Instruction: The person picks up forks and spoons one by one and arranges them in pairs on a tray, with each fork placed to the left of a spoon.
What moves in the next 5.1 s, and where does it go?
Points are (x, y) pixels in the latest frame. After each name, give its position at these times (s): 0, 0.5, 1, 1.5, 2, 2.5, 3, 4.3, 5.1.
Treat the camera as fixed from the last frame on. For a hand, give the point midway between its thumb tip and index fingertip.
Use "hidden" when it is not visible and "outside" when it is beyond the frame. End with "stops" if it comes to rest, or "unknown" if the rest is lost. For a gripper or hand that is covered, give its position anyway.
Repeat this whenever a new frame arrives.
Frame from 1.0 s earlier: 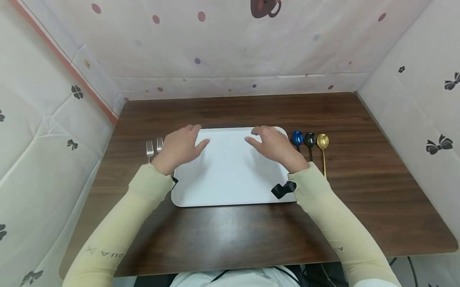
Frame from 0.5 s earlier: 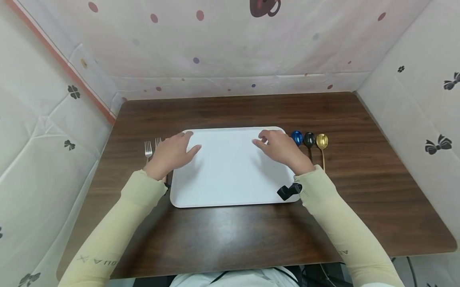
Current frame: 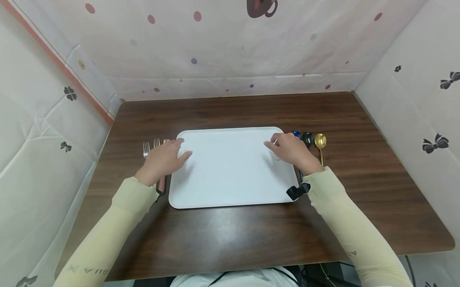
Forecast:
pink-handled fork: (164, 167) (164, 167) (164, 167) (164, 167) (164, 167) (165, 167) (170, 163) (186, 166) (185, 166)
left hand: (186, 147) (176, 154) (165, 170) (161, 174) (163, 177) (162, 179) (167, 176) (183, 174) (176, 167)
right hand: (270, 144) (288, 150) (291, 153) stops

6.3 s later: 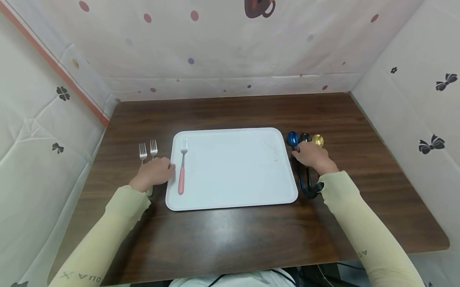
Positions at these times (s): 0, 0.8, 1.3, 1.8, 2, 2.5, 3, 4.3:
blue spoon: (297, 160) (296, 160) (295, 160) (295, 160) (295, 159) (292, 157) (286, 158) (280, 161)
right hand: (300, 158) (299, 158) (299, 158) (299, 158) (300, 157) (296, 156) (289, 156) (282, 158)

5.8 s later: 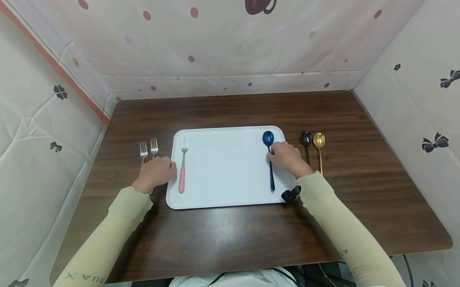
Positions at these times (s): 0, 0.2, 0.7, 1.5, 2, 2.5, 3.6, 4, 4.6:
blue spoon: (270, 160) (268, 161) (264, 161) (261, 162) (257, 162) (253, 162) (247, 163) (245, 164) (240, 165)
right hand: (271, 157) (269, 157) (265, 157) (262, 158) (258, 158) (255, 159) (248, 161) (246, 161) (241, 162)

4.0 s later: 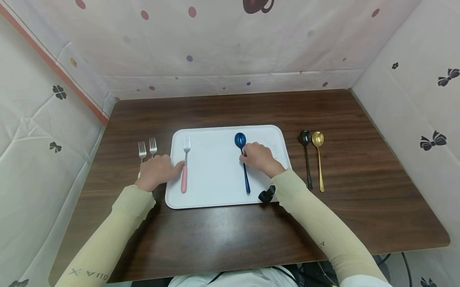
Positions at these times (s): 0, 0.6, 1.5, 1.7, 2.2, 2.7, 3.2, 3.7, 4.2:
blue spoon: (244, 163) (239, 164) (230, 166) (228, 165) (225, 166) (221, 167) (217, 167) (213, 166) (211, 166)
right hand: (245, 160) (239, 161) (230, 163) (228, 163) (225, 164) (221, 164) (218, 164) (214, 164) (211, 163)

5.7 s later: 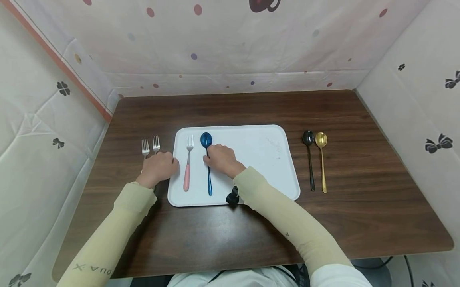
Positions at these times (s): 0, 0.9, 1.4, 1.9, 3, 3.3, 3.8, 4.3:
right hand: (208, 161) (210, 160) (212, 159) (215, 158) (224, 156) (230, 153) (240, 151) (246, 149)

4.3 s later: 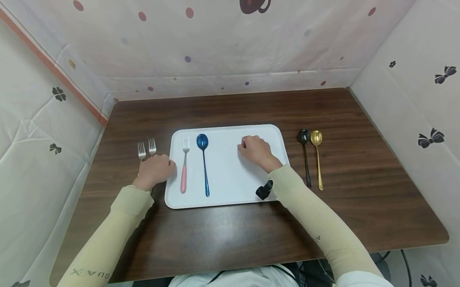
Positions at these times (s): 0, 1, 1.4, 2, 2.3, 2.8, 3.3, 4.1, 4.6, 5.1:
left hand: (167, 168) (168, 169) (168, 169) (168, 168) (168, 168) (168, 168) (164, 164) (154, 168) (151, 167) (149, 167)
right hand: (242, 149) (268, 141) (279, 141) (287, 147) stops

